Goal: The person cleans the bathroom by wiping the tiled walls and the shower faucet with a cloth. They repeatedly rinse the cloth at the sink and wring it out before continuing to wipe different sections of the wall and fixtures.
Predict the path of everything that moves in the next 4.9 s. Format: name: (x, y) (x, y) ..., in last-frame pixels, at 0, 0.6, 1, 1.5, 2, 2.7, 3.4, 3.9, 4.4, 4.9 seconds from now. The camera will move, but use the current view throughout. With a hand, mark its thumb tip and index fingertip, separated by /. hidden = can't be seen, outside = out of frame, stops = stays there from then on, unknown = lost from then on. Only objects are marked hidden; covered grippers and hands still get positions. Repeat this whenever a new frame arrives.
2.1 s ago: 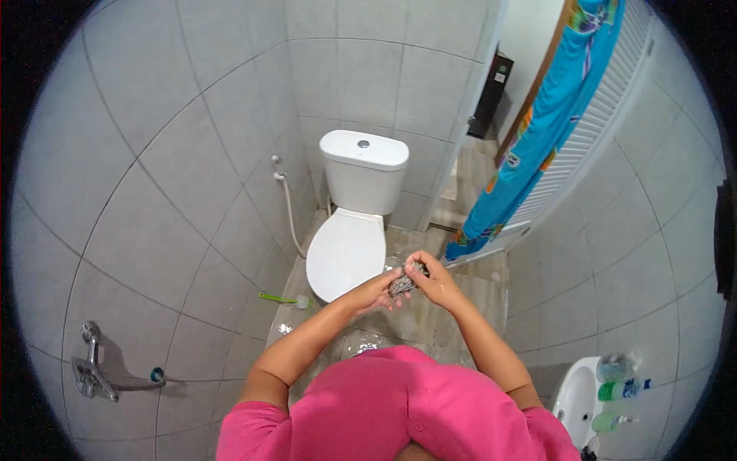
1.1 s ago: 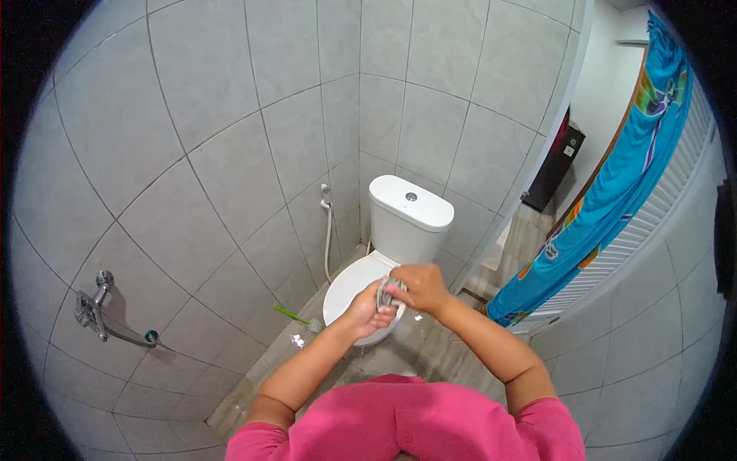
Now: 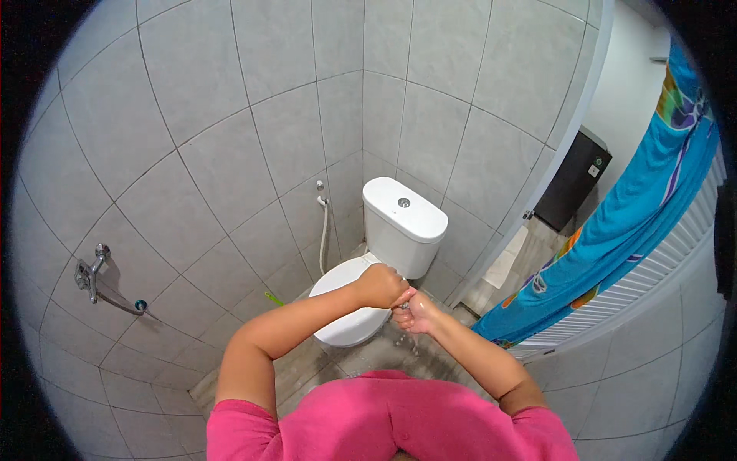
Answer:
green and white checkered cloth: (405, 300) (388, 301) (376, 278) (319, 265) (287, 304) (193, 268) (151, 106) (311, 48) (260, 29) (355, 131)
left hand: (412, 293)/(394, 292) (384, 294)/(374, 300) (367, 283)/(364, 279) (280, 242)/(284, 245) (258, 283)/(261, 285) (161, 302)/(162, 301) (165, 304)/(167, 305) (201, 243)/(202, 245) (222, 225)/(224, 225) (236, 215)/(238, 216)
right hand: (397, 293)/(404, 303) (429, 330)/(427, 330) (374, 285)/(378, 275) (348, 277)/(348, 268) (310, 302)/(314, 288) (194, 247)/(188, 253) (144, 127)/(139, 110) (297, 45)/(314, 39) (247, 41)/(258, 18) (344, 122)/(350, 129)

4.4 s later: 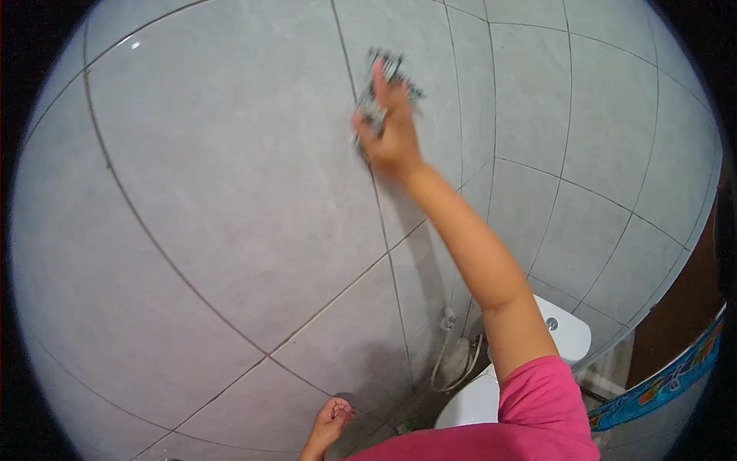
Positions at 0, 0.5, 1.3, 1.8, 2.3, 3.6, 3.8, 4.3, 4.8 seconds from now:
green and white checkered cloth: (388, 92) (480, 237) (460, 263) (430, 214) (411, 318) (417, 352) (406, 362) (367, 393) (419, 323)
left hand: (348, 409)/(349, 407) (365, 393)/(366, 392) (365, 392)/(366, 391) (356, 392)/(357, 391) (360, 397)/(361, 397) (327, 433)/(327, 431) (333, 431)/(333, 430) (341, 433)/(342, 432) (315, 450)/(316, 448)
right hand: (360, 118)/(384, 68) (469, 227)/(469, 232) (455, 254)/(461, 254) (410, 217)/(437, 200) (400, 319)/(416, 301) (431, 327)/(424, 332) (418, 338)/(408, 343) (384, 372)/(371, 372) (404, 322)/(409, 323)

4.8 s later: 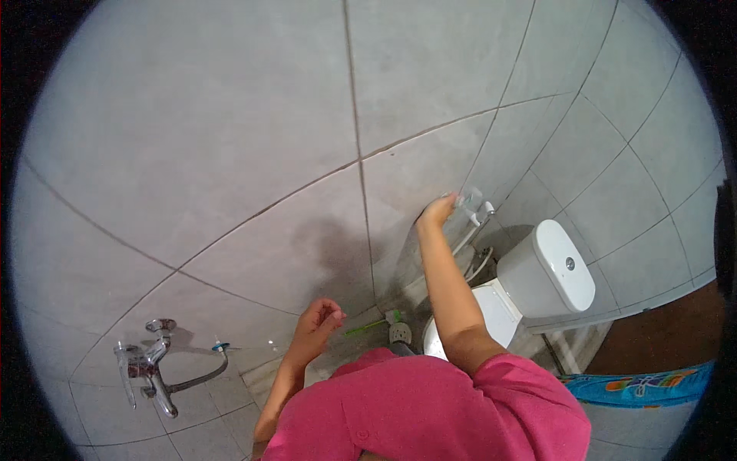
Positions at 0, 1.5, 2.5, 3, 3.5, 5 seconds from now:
green and white checkered cloth: (463, 204) (50, 176) hidden hidden hidden (542, 81)
left hand: (338, 313)/(339, 311) (264, 369)/(264, 364) (257, 383)/(259, 380) (249, 386)/(251, 383) (244, 389)/(246, 386) (322, 323)/(323, 321)
right hand: (452, 197)/(451, 201) (76, 224)/(40, 204) unknown

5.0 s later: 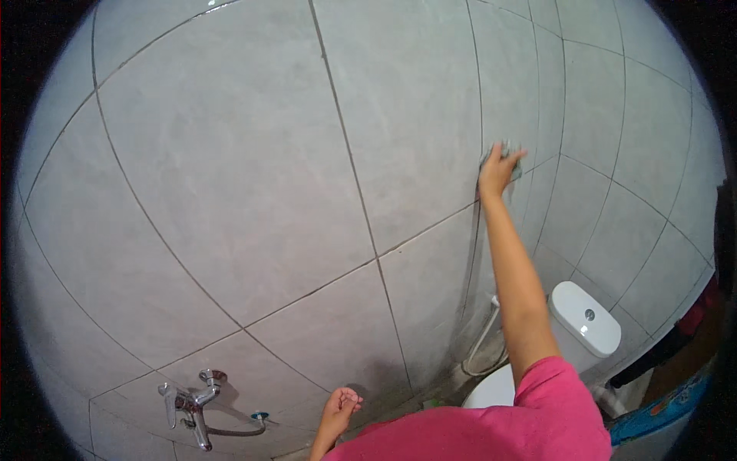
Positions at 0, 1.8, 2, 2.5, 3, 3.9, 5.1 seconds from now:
green and white checkered cloth: (509, 164) (524, 201) (470, 294) (470, 208) (379, 318) (218, 393) (185, 398)
left hand: (354, 396)/(355, 396) (402, 370)/(400, 368) (396, 372)/(393, 371) (373, 393)/(371, 391) (346, 402)/(343, 402) (306, 435)/(306, 435) outside
right hand: (491, 143)/(522, 146) (518, 194)/(524, 192) (479, 277)/(477, 284) (446, 217)/(485, 204) (393, 324)/(378, 322) (212, 394)/(200, 384) (166, 390)/(181, 395)

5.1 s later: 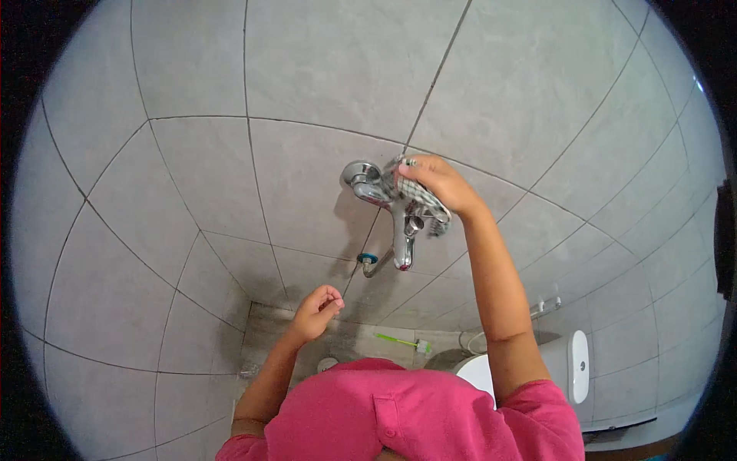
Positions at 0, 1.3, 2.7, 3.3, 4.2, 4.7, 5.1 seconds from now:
green and white checkered cloth: (423, 198) (391, 262) (388, 209) (382, 211) (407, 221) (405, 250) (410, 216)
left hand: (339, 303)/(339, 301) (361, 267)/(359, 265) (358, 191)/(355, 179) (349, 189)/(345, 188) (389, 239)/(395, 219) (381, 265)/(385, 246) (387, 224)/(391, 199)
right hand: (402, 174)/(404, 191) (396, 285)/(391, 269) (433, 218)/(440, 214) (436, 215)/(442, 210) (419, 250)/(425, 229) (413, 274)/(414, 262) (407, 271)/(411, 244)

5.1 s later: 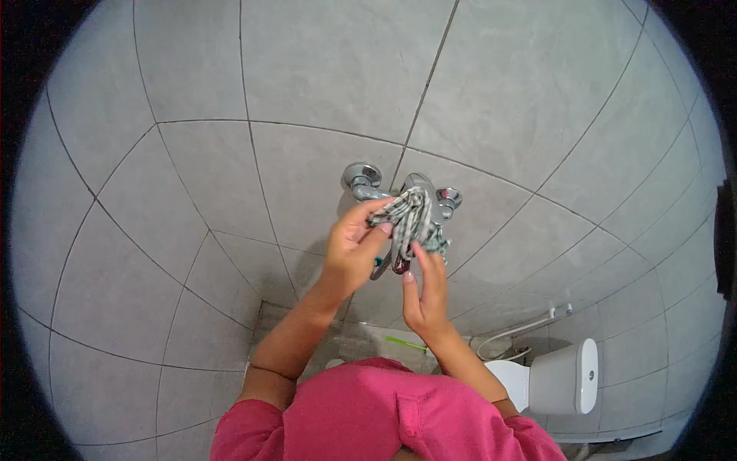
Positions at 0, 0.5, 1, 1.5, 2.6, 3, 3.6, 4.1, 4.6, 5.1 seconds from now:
green and white checkered cloth: (412, 219) (397, 262) (402, 259) (362, 175) (391, 267) (426, 280) (446, 204) (443, 217) (440, 215) (430, 250)
left hand: (387, 227)/(392, 201) (388, 275)/(392, 246) (393, 271)/(393, 242) (363, 195)/(360, 169) (390, 271)/(400, 249) (414, 297)/(429, 267) (394, 282)/(398, 271) (373, 279)/(377, 273) (365, 279)/(368, 273) (372, 280)/(373, 275)
right hand: (408, 276)/(413, 248) (392, 296)/(393, 270) (398, 290)/(413, 253) (428, 306)/(429, 284) (414, 291)/(413, 276) (441, 272)/(441, 255) (434, 222)/(441, 203) (458, 219)/(460, 211) (432, 230)/(435, 211) (436, 251)/(436, 238)

